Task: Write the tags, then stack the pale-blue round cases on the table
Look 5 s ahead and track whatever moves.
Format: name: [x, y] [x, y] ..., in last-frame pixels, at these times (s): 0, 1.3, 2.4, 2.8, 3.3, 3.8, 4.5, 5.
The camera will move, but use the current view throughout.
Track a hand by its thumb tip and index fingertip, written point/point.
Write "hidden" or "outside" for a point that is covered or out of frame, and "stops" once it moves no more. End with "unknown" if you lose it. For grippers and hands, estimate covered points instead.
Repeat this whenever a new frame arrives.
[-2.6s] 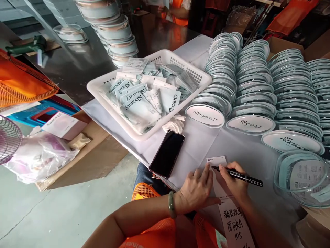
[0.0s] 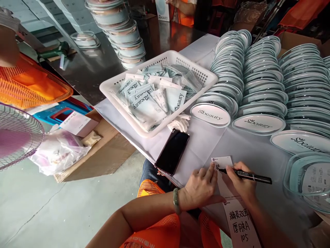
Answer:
black marker pen: [245, 175] [250, 177] [249, 177] [250, 178] [255, 175] [257, 179] [258, 175] [259, 176]
right hand: [226, 164]/[234, 174] [232, 165]/[239, 175] [231, 165]/[239, 175] [232, 166]/[240, 177] [237, 164]/[244, 175] [239, 165]/[246, 176] [240, 163]/[247, 173] [241, 164]/[249, 175]

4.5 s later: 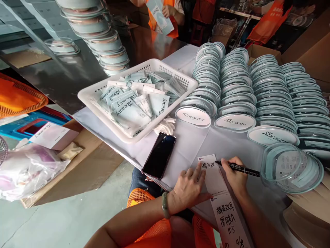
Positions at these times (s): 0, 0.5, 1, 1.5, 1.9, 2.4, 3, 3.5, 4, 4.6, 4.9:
black marker pen: [237, 167] [239, 168] [238, 169] [249, 173] [254, 179] [245, 181] [232, 179] stops
right hand: [222, 158]/[229, 167] [223, 159]/[231, 169] [223, 159]/[231, 169] [230, 162]/[239, 170] [237, 169]/[242, 172] [226, 171]/[233, 175] [214, 171]/[222, 177] stops

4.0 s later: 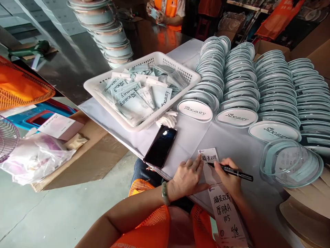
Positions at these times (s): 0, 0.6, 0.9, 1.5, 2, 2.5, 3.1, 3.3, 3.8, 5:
black marker pen: [230, 171] [229, 170] [229, 170] [231, 172] [237, 169] [234, 171] [234, 172] [238, 173] [237, 171] [241, 172]
right hand: [214, 160]/[222, 169] [213, 160]/[222, 170] [214, 161]/[222, 170] [215, 162]/[224, 172] [221, 160]/[227, 169] [218, 161]/[227, 171] [218, 162]/[227, 171] [221, 161]/[228, 171] [222, 161]/[228, 170] [226, 162]/[232, 171]

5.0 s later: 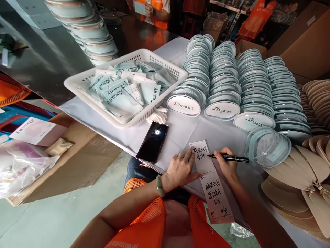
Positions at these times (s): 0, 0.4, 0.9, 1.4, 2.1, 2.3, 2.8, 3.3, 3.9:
black marker pen: [228, 158] [226, 158] [227, 158] [235, 167] [228, 173] [222, 175] [221, 176] [220, 176] [241, 169]
left hand: [200, 175]/[194, 153] [201, 175]/[194, 152] [201, 175]/[194, 152] [200, 174]/[193, 152] [201, 177]/[194, 152] [201, 176]/[193, 152] [198, 174]/[194, 153] [198, 174]/[194, 152] [207, 173]/[196, 153]
right hand: [215, 150]/[221, 158] [213, 150]/[221, 158] [215, 151]/[222, 158] [219, 159]/[227, 167] [211, 163]/[219, 171] [207, 167]/[214, 176] [205, 167]/[213, 175] [204, 167]/[213, 174] [227, 160]/[233, 169]

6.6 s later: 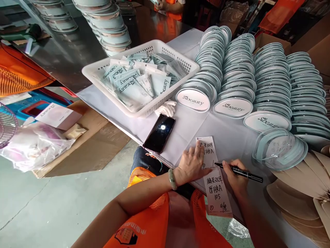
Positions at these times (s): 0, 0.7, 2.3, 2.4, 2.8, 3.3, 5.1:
black marker pen: [239, 172] [239, 171] [234, 147] [228, 147] [217, 129] [244, 139] [194, 171]
left hand: [212, 170]/[202, 146] [212, 170]/[202, 145] [202, 157]/[202, 141] [203, 155]/[201, 139] [207, 134]/[201, 125] [198, 152]/[192, 133] [160, 155]/[184, 149]
right hand: [223, 160]/[230, 169] [224, 161]/[231, 170] [229, 146]/[228, 140] [223, 146]/[223, 141] [213, 132]/[214, 125] [232, 141]/[225, 131] [186, 175]/[190, 173]

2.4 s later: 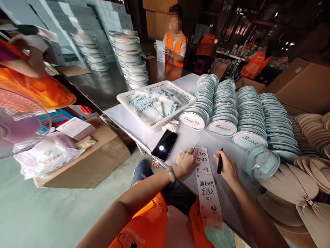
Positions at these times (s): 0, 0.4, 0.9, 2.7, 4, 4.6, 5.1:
black marker pen: [220, 161] [211, 145] [230, 151] [192, 176] [185, 128] stops
strip of white paper tags: [207, 186] [207, 186] [207, 186] [207, 186] [218, 194] [218, 184] [223, 189]
left hand: [199, 164]/[197, 151] [201, 146]/[197, 140] [194, 155]/[190, 143] [169, 152]/[185, 154] [215, 165]/[220, 159] [202, 148]/[202, 149] [223, 171]/[225, 172]
right hand: [215, 157]/[215, 153] [206, 146]/[207, 140] [218, 148]/[214, 142] [186, 174]/[188, 175] [221, 200]/[229, 183] [221, 161]/[222, 160] [225, 139]/[226, 136]

